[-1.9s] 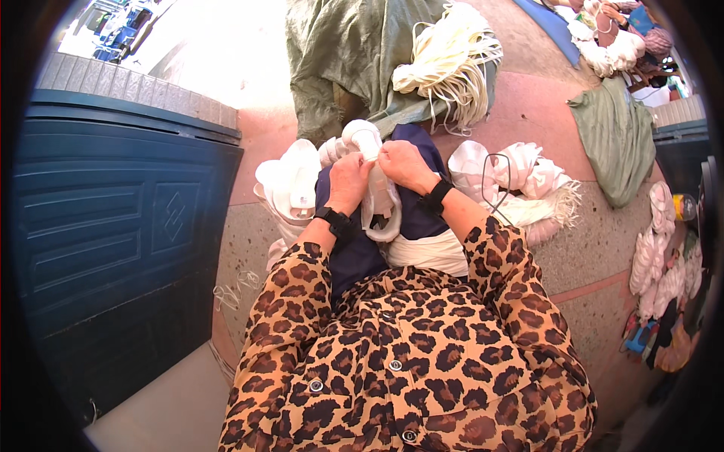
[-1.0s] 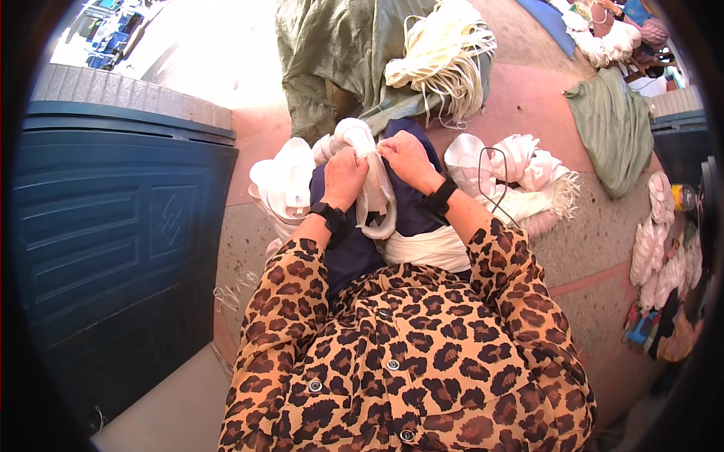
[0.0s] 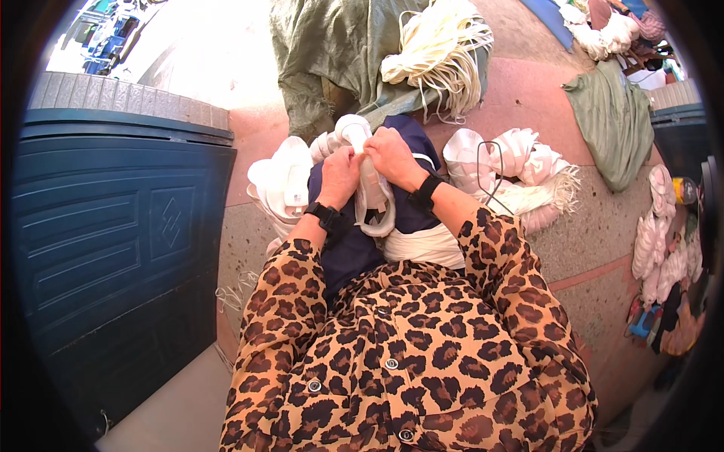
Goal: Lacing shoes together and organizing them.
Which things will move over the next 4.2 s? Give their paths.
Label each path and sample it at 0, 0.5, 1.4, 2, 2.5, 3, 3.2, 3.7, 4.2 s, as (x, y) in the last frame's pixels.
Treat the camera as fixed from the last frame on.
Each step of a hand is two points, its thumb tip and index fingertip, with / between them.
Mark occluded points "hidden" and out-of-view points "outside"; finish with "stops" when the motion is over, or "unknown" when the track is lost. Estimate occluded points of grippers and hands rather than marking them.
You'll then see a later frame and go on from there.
flat white shoelace: (363, 153) (361, 148) (359, 156) (371, 151) (371, 150) (365, 151) (366, 151) (374, 153) (383, 154)
left hand: (361, 156)/(354, 154) (360, 154)/(354, 147) (92, 260)/(95, 268) (357, 164)/(359, 166) (368, 155)/(372, 156) (353, 155)/(355, 152) (360, 156)/(360, 148) (372, 159)/(367, 161) (376, 135)/(359, 140)
right hand: (372, 149)/(368, 150) (370, 155)/(366, 141) (613, 132)/(606, 123) (431, 147)/(426, 145) (383, 153)/(385, 155) (377, 158)/(379, 156) (376, 156)/(377, 151) (378, 156)/(380, 149) (386, 192)/(384, 186)

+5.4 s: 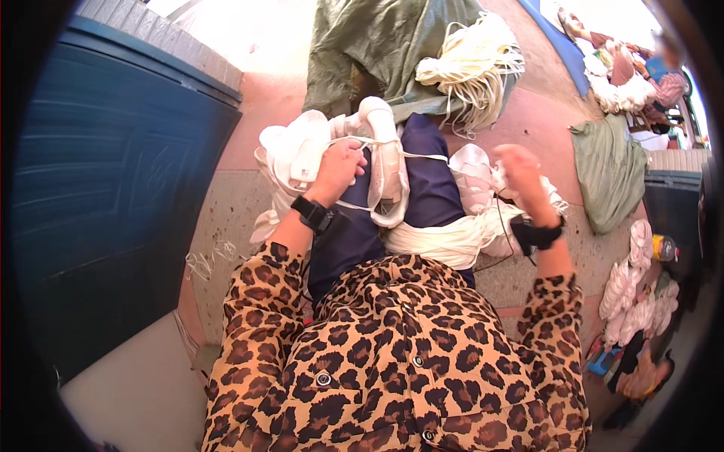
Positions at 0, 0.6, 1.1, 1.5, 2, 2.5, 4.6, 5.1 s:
flat white shoelace: (382, 145) (396, 148) (402, 151) (398, 150) (386, 150) (426, 169) (407, 146) (405, 143)
left hand: (360, 152)/(361, 145) (378, 148)/(375, 152) (387, 148)/(382, 149) (391, 161)/(381, 153) (381, 160)/(380, 159) (414, 173)/(430, 159) (389, 132)/(384, 134) (387, 133)/(378, 124)
right hand: (505, 155)/(500, 157) (412, 181)/(419, 179) (402, 165)/(397, 174) (404, 157)/(403, 164) (390, 159)/(392, 160) (458, 199)/(459, 205) unknown

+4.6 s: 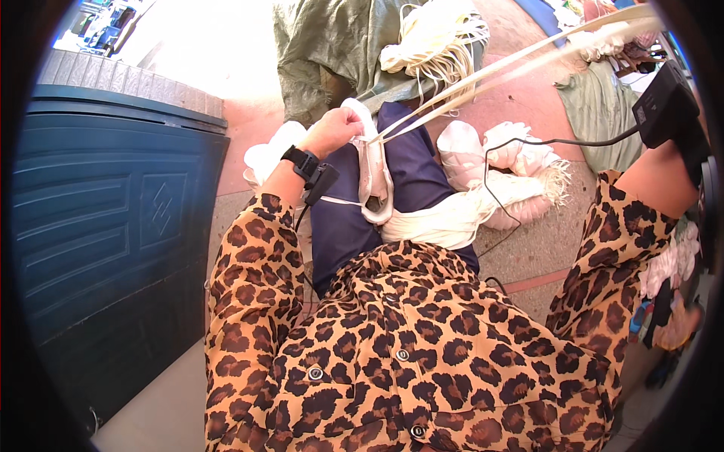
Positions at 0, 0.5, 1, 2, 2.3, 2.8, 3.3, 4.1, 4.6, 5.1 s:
flat white shoelace: (382, 137) (380, 134) (373, 135) (367, 144) (367, 144) (370, 143) (371, 144) (376, 138) (369, 138) (406, 137)
left hand: (361, 127)/(357, 130) (360, 128)/(350, 121) (183, 77)/(184, 89) (347, 155)/(350, 160) (349, 156)/(349, 159) (359, 151)/(350, 153) (362, 161)/(357, 153) (368, 144)/(365, 142) (368, 120)/(361, 121) (377, 129)/(364, 129)

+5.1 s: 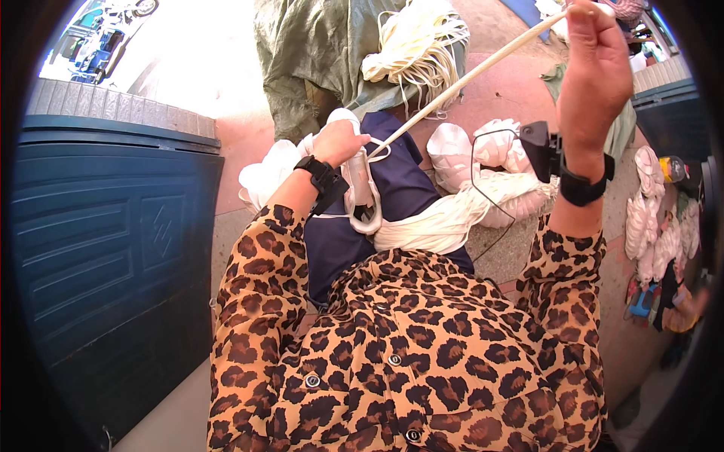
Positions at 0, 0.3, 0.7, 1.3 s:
right hand: (576, 12)/(567, 12) (559, 19)/(550, 19) (557, 18)/(542, 15) unknown

